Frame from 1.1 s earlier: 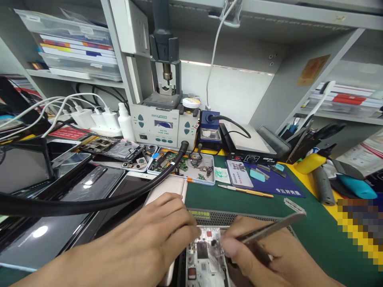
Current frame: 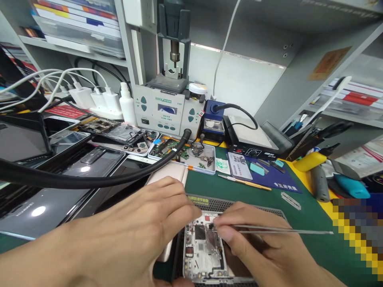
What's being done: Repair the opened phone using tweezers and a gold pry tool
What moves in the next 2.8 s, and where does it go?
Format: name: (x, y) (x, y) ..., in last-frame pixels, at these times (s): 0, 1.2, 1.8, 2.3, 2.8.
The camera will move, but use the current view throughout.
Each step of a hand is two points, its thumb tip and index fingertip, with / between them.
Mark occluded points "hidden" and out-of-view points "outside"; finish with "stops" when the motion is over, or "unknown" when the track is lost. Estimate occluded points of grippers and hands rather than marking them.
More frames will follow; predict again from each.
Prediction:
metal tweezers: (272, 230) (271, 244) (268, 244) (252, 249) (250, 250)
left hand: (191, 274)/(200, 229) (192, 273)/(201, 228) (187, 278)/(196, 231) (190, 282)/(192, 234) (191, 282)/(191, 234)
right hand: (222, 227)/(215, 231) (222, 236)/(213, 228) (223, 235)/(214, 228) (218, 239)/(210, 232) (217, 242)/(210, 234)

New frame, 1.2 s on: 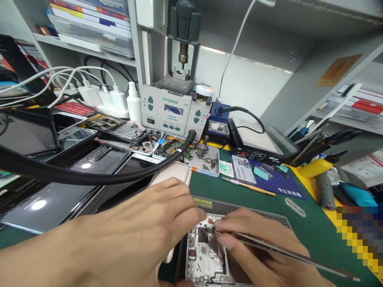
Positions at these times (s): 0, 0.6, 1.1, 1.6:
metal tweezers: (278, 251) (275, 251) (258, 256) (257, 256)
left hand: (195, 277)/(205, 231) (190, 282)/(199, 233) (193, 286)/(196, 237) (194, 286)/(195, 237)

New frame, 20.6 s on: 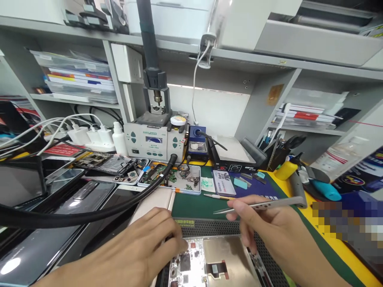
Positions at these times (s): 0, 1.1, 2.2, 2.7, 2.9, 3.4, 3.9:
metal tweezers: (260, 206) (233, 206) (206, 210) (200, 209) (199, 207) (204, 214) (205, 219)
left hand: (158, 285)/(188, 262) outside/(187, 245) outside/(191, 238) outside/(184, 240) (181, 233)/(184, 222) (216, 198)/(206, 205) (212, 200)/(208, 213)
right hand: (234, 201)/(242, 241) (214, 203)/(209, 225) (193, 213)/(203, 236) (187, 214)/(208, 238) (186, 219)/(212, 242) (187, 222)/(215, 247) (195, 230)/(221, 240)

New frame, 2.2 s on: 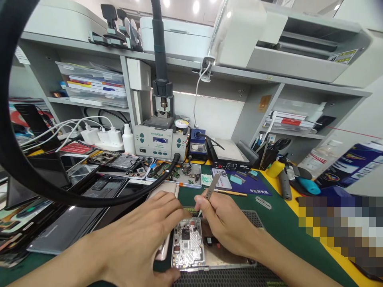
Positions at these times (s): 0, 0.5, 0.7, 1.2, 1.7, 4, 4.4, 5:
metal tweezers: (208, 196) (203, 195) (202, 194) (207, 196) (208, 199) hidden (202, 199) (214, 202)
left hand: (169, 269)/(195, 218) (173, 254)/(191, 219) (189, 210)/(190, 203) (217, 182)/(209, 189) (213, 184)/(210, 194) unknown
right hand: (197, 198)/(205, 216) (193, 199)/(209, 216) (191, 203)/(213, 219) (193, 205)/(215, 223) (199, 210)/(219, 217) unknown

